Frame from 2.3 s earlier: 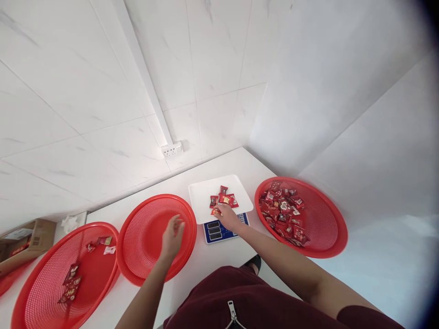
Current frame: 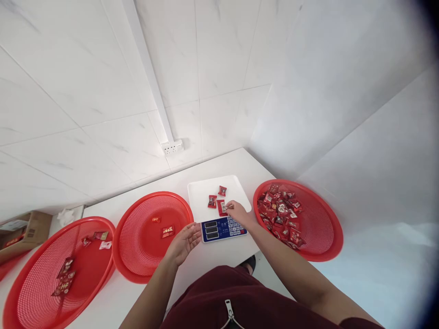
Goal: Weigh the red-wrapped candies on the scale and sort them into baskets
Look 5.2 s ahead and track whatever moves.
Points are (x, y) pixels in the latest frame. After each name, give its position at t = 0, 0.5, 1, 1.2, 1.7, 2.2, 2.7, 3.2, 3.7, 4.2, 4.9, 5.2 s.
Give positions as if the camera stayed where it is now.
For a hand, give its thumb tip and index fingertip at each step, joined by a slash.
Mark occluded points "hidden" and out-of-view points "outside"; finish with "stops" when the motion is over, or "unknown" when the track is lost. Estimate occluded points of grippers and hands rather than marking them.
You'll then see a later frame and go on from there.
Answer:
red candy with white label: (222, 207) (178, 227) stops
red candy with dark center: (213, 201) (213, 201) (213, 201) (212, 200) (199, 230) (177, 233) hidden hidden hidden hidden hidden hidden
red candy with dark center: (222, 191) (222, 191) (222, 191) (222, 191) (222, 191) (221, 193) (201, 229) (170, 220) (150, 226) stops
handful of red-wrapped candies: hidden hidden hidden hidden hidden hidden hidden hidden hidden (281, 224) (293, 219) (259, 220)
left hand: (194, 226)/(195, 224) (177, 225)/(179, 223) (186, 227)/(185, 225) (188, 227)/(188, 224) (197, 223)/(200, 225) (173, 230)/(176, 228) (201, 227)/(203, 225) (175, 222)/(179, 220) (184, 223)/(189, 220) (201, 217)/(205, 214) (226, 216)/(226, 214) (255, 215)/(253, 212)
right hand: (228, 212)/(224, 210) (215, 209)/(212, 202) (218, 207)/(214, 203) (213, 208)/(208, 200) (196, 228)/(196, 229) (223, 199)/(218, 196) (202, 225)/(197, 215) (277, 221)/(279, 211) (281, 235)/(283, 218) (271, 232)/(276, 217) (288, 212)/(287, 209) (262, 219)/(254, 212)

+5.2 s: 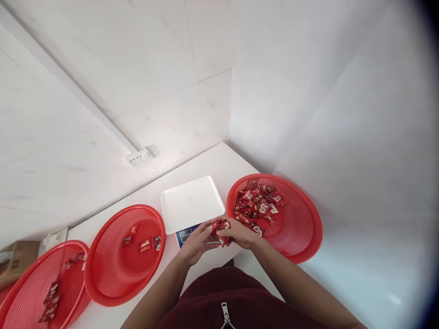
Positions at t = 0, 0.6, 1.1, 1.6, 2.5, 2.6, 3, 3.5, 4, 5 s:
handful of red-wrapped candies: (221, 229) (203, 217) (207, 211) (200, 238) (185, 207) stops
left hand: (212, 226)/(215, 221) (182, 218)/(175, 214) (184, 230)/(187, 228) (191, 229)/(195, 232) (188, 234)/(190, 229) (188, 235)/(190, 230) (190, 235)/(190, 231) (189, 238)/(190, 234) stops
right hand: (217, 231)/(214, 221) (196, 217)/(199, 209) (200, 211)/(203, 204) (194, 243)/(192, 231) (250, 212)/(255, 199) (249, 214)/(253, 200) unknown

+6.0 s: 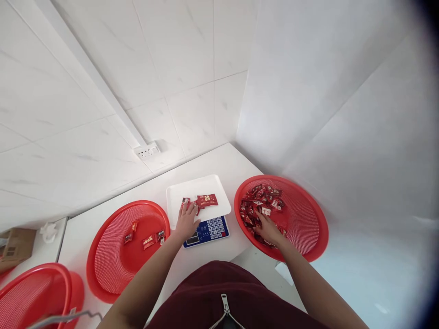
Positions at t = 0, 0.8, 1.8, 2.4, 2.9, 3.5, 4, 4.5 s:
few small red candies: hidden hidden hidden (265, 218) (260, 218) (212, 233) (225, 231) (207, 212)
left hand: (198, 220)/(198, 206) (197, 236)/(196, 224) (201, 236)/(202, 226) (199, 238)/(200, 231) (200, 242)/(202, 235) (211, 224)/(212, 223) (210, 228)/(210, 229) (201, 237)/(200, 238)
right hand: (255, 226)/(255, 210) (269, 219)/(267, 211) (254, 231)/(249, 223) (262, 221)/(264, 214) (256, 220)/(257, 215) (209, 238)/(206, 230) (216, 232)/(218, 230) (214, 228)/(214, 222)

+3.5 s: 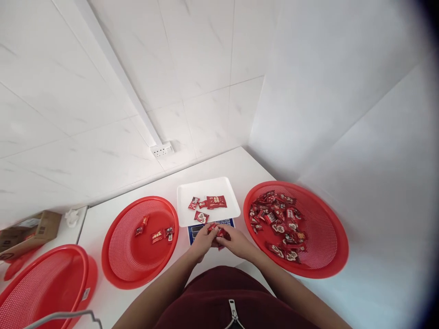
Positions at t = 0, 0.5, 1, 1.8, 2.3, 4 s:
red plastic mesh basket: (141, 242) (141, 242) (141, 242) (141, 242) (141, 242) (107, 224)
few small red candies: (219, 234) (232, 234) (215, 213) stops
left hand: (219, 224)/(220, 223) (218, 228)/(218, 229) (208, 235)/(208, 237) (203, 220)/(201, 212) (206, 221)/(208, 223) (123, 248)/(118, 245)
right hand: (217, 238)/(213, 230) (224, 232)/(226, 231) (222, 228)/(222, 223) (228, 245)/(227, 241) (227, 245)/(227, 240) (264, 233)/(262, 231)

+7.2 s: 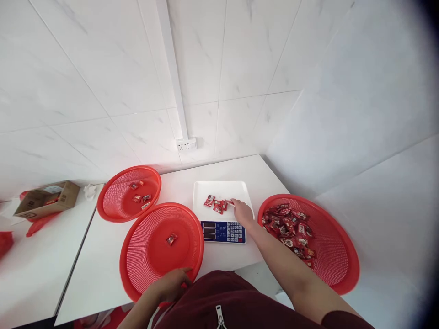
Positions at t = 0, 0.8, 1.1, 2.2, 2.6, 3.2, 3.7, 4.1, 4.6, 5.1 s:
red plastic mesh basket: (163, 253) (160, 255) (160, 254) (149, 239) (141, 261) stops
large red candy packet: (231, 202) (146, 270) stops
handful of red-wrapped candies: hidden hidden hidden hidden hidden hidden (301, 230) (245, 204) (233, 199) (233, 201)
left hand: (186, 289)/(194, 290) (195, 275)/(201, 264) (193, 272)/(198, 261) (186, 246)/(180, 228) (185, 228)/(177, 214) (199, 230)/(196, 219) (204, 234)/(204, 223) (198, 240)/(199, 228) (193, 245)/(195, 233) (196, 245)/(198, 233)
right hand: (235, 206)/(231, 199) (208, 208)/(206, 199) (213, 203)/(210, 200) unknown

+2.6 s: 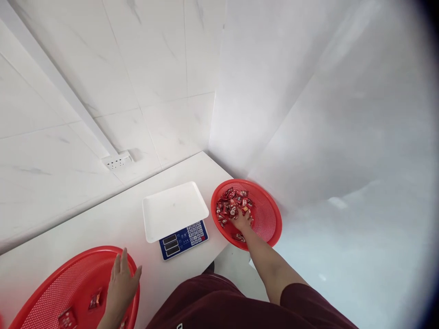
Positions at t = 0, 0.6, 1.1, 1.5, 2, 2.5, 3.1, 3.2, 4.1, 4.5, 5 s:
handful of red-wrapped candies: hidden hidden (241, 210) (195, 206) (183, 206) (184, 207) (184, 210) (184, 211) (178, 211) stops
left hand: (138, 262)/(125, 250) (155, 255)/(150, 244) (161, 257)/(161, 244) (157, 267)/(156, 252) (152, 276)/(152, 261) (156, 275)/(156, 259) (155, 276)/(156, 259) (155, 275)/(155, 259) (156, 276)/(157, 260) (158, 259)/(159, 246) (174, 233)/(170, 222)

